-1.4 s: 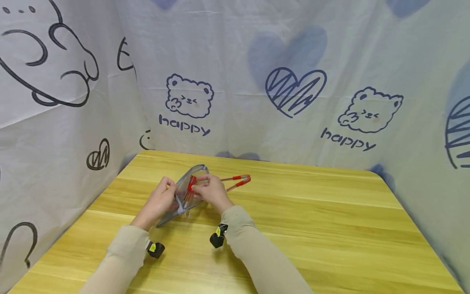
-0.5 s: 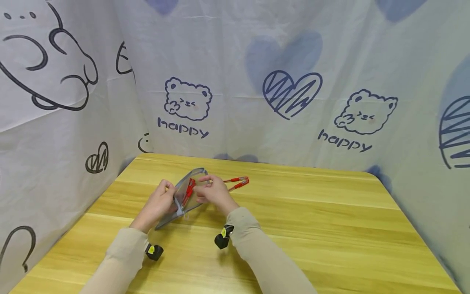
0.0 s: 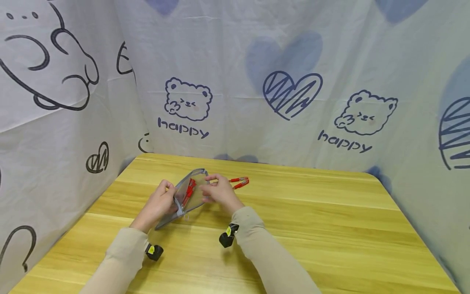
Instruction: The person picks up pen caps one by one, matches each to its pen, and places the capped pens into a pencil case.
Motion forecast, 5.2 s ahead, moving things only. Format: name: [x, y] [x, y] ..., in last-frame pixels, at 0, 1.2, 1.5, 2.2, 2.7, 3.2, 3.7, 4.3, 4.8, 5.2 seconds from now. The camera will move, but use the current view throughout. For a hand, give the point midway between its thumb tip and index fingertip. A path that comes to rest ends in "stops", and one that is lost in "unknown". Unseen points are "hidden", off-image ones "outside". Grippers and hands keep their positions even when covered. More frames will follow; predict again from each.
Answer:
right hand: [202, 181] [210, 180] [211, 180] [217, 180] [224, 180] [229, 181] [231, 183] [231, 184] [231, 186] [230, 188]

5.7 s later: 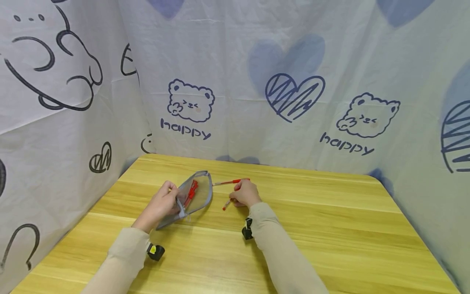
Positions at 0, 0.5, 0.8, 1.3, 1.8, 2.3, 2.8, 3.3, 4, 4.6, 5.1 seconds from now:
red capped pen: [233, 198] [236, 201] [237, 202] [241, 204] [242, 203] [240, 200] [228, 192] [215, 188] [202, 192] [193, 198] [189, 201]
right hand: [231, 191] [232, 193] [232, 195] [236, 197] [238, 193] [238, 189] [228, 184] [215, 180] [204, 185] [198, 189] [202, 188]

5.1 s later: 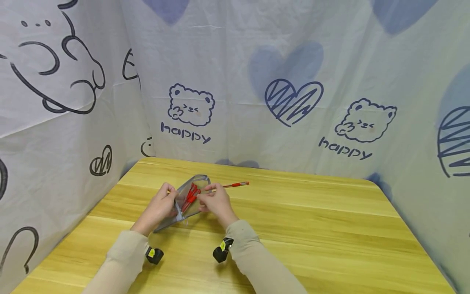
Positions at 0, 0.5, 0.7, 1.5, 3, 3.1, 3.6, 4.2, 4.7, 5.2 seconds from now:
red capped pen: [231, 185] [231, 185] [231, 185] [231, 185] [228, 184] [227, 184] [229, 186] [228, 195] [230, 202] [234, 206]
right hand: [201, 191] [207, 189] [210, 187] [223, 184] [226, 181] [226, 181] [226, 183] [226, 190] [227, 197] [230, 201]

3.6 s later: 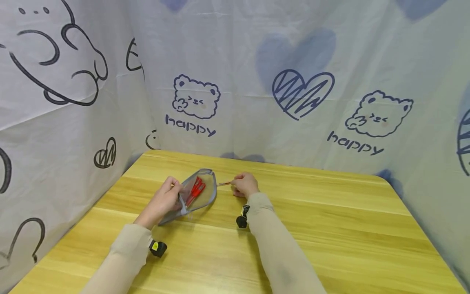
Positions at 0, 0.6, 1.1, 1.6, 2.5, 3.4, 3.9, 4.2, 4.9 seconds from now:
red capped pen: [234, 182] [233, 191] [234, 198] [238, 203] [240, 197] [222, 188] [216, 189] [213, 190] [207, 194]
right hand: [231, 178] [231, 185] [232, 192] [235, 197] [237, 190] [221, 183] [216, 185] [213, 185] [206, 192]

